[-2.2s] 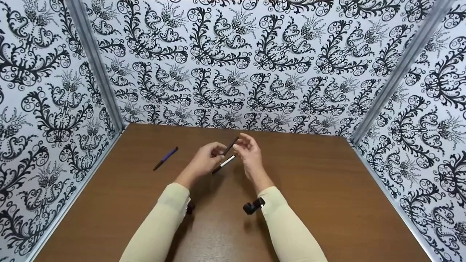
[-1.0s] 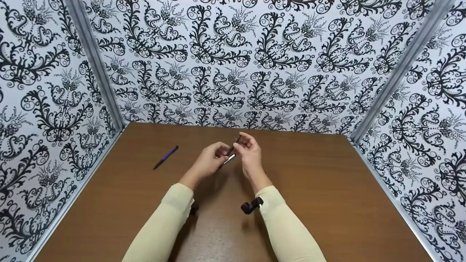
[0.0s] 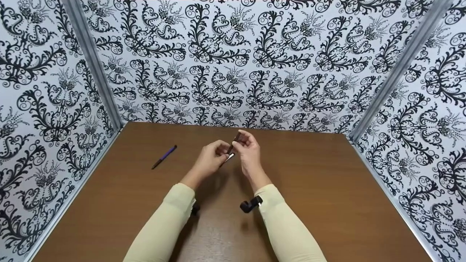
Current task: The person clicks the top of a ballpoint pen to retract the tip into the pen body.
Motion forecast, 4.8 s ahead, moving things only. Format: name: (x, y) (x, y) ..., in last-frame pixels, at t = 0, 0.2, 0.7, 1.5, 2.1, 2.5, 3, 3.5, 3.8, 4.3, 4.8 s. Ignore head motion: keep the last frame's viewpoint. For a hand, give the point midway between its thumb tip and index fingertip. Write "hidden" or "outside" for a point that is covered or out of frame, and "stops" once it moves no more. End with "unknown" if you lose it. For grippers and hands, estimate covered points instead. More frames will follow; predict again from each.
black pen: (231, 148) (231, 148) (231, 146) (231, 147) (232, 147) (232, 148) (231, 148) (225, 147) (221, 147) (216, 149) (207, 149)
left hand: (231, 154) (231, 154) (231, 153) (231, 153) (232, 154) (232, 155) (229, 154) (223, 154) (220, 154) (214, 156) (205, 155)
right hand: (238, 139) (237, 139) (236, 138) (237, 139) (238, 139) (238, 140) (240, 139) (242, 142) (243, 144) (243, 149) (245, 151)

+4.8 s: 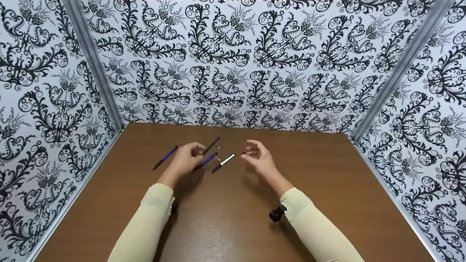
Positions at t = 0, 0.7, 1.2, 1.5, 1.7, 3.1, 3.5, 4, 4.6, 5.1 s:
black pen: (208, 149) (197, 149) (190, 148) (188, 148) (189, 148) (187, 155) stops
left hand: (205, 156) (196, 154) (189, 153) (187, 153) (186, 154) (186, 158) (186, 159) (186, 161) (186, 161) (189, 158)

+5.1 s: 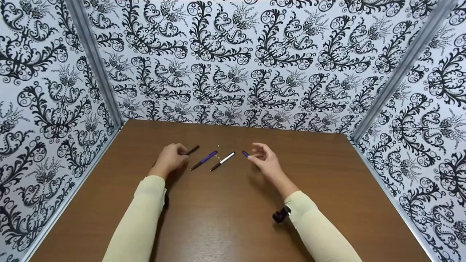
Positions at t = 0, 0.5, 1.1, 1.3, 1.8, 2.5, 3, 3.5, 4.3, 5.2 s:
blue pen with black grip: (205, 160) (205, 160) (205, 160) (205, 160) (205, 160) (205, 160) (204, 160) (204, 160) (208, 156) (222, 150)
left hand: (189, 156) (196, 155) (201, 155) (202, 155) (207, 157) (209, 159) (207, 162) (205, 163) (208, 159) (221, 154)
right hand: (252, 153) (248, 151) (239, 149) (238, 149) (233, 150) (229, 150) (227, 150) (227, 150) (229, 151) (237, 146)

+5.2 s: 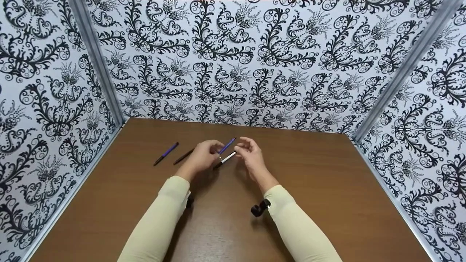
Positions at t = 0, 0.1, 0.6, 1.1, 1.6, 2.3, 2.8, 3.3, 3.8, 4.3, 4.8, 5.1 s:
blue pen with black grip: (224, 149) (225, 149) (230, 149) (234, 150) (236, 150) (237, 150) (238, 149) (237, 149) (238, 149) (238, 149) (236, 150) (232, 150)
left hand: (222, 154) (224, 153) (230, 154) (234, 155) (236, 155) (237, 154) (237, 154) (236, 154) (237, 154) (237, 154) (233, 155) (229, 155)

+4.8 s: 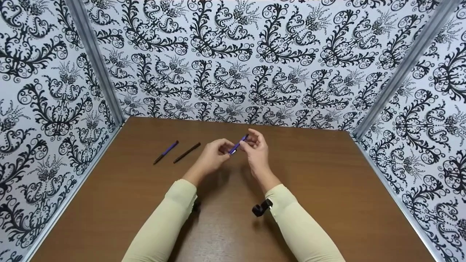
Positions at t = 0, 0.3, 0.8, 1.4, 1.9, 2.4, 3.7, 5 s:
blue pen with black grip: (235, 148) (231, 148) (224, 146) (218, 147) (214, 148) (211, 149) (205, 153) (203, 155)
left hand: (233, 153) (229, 153) (222, 153) (215, 153) (211, 154) (208, 155) (204, 156) (203, 157)
right hand: (245, 138) (247, 141) (248, 147) (250, 151) (254, 153) (257, 155) stops

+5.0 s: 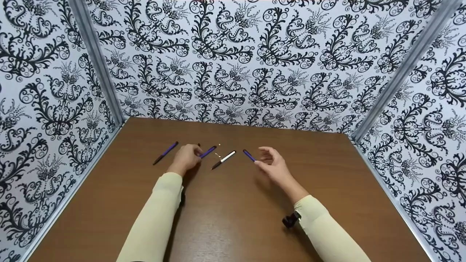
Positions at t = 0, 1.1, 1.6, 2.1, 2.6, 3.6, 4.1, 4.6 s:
blue pen with black grip: (203, 156) hidden hidden hidden (194, 163) stops
left hand: (202, 158) (217, 156) (220, 156) (223, 157) (226, 161) (223, 162) (224, 163) (223, 159)
right hand: (258, 158) (255, 150) (247, 147) (244, 147) (242, 148) (236, 150) stops

